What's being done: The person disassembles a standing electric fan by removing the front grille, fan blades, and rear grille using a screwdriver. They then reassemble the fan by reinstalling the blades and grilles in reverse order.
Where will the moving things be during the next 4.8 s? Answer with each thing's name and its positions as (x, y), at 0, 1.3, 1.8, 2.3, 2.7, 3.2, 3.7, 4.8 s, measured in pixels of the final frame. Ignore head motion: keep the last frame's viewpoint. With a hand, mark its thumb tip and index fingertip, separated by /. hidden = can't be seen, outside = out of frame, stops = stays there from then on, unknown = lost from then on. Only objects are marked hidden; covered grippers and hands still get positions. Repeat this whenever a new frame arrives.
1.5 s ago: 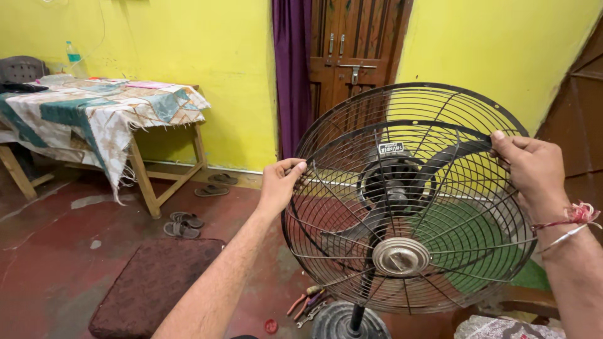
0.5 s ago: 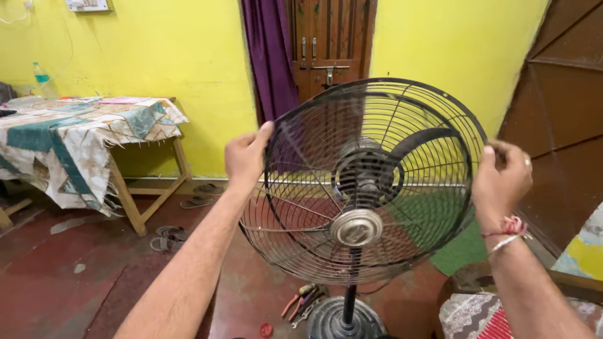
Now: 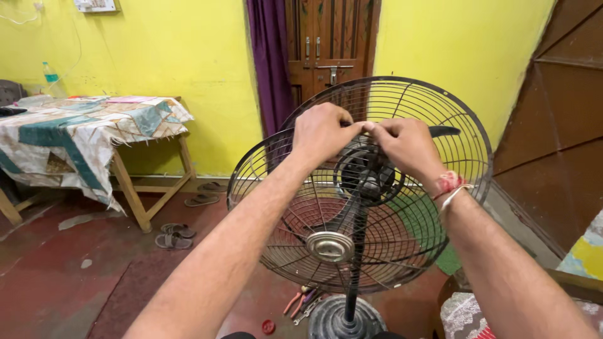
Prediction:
round black wire fan grille with silver center cap: (334, 218) (369, 189) (372, 185) stops
left hand: (366, 125)/(350, 125) (295, 115)/(293, 114) (295, 113)/(294, 113) (291, 122)/(289, 122) (291, 121)/(288, 122) (293, 122)/(293, 122) (302, 112)/(298, 111) (304, 108)/(298, 110)
right hand: (369, 126)/(375, 135) (468, 130)/(466, 134) (470, 121)/(471, 126) (463, 114)/(463, 116) (463, 115)/(464, 117) (465, 108)/(466, 115) stops

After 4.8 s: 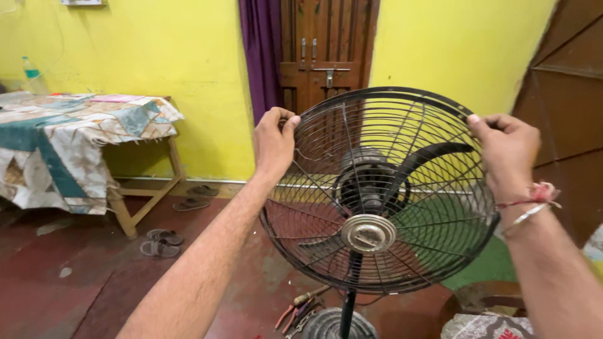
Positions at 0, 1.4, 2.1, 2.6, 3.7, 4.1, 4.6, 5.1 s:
left hand: (296, 117)/(291, 119) (298, 118)/(291, 122) (310, 127)/(291, 123) (368, 170)/(362, 138) (372, 169)/(363, 129) stops
right hand: (472, 118)/(474, 123) (476, 108)/(477, 111) (469, 104)/(470, 107) (467, 104)/(470, 107) (463, 114)/(466, 111) stops

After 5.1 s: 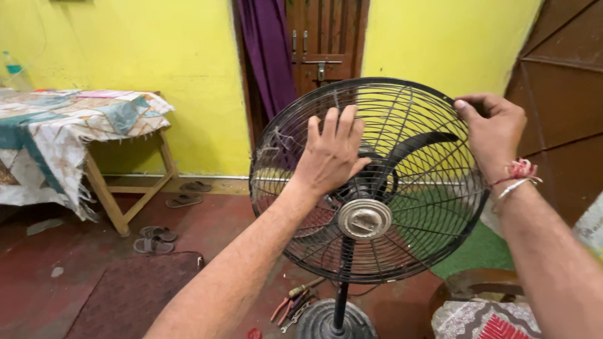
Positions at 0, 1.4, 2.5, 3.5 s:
left hand: (368, 159)/(356, 117) (367, 160)/(354, 117) (366, 161)/(359, 117) (382, 158)/(363, 114)

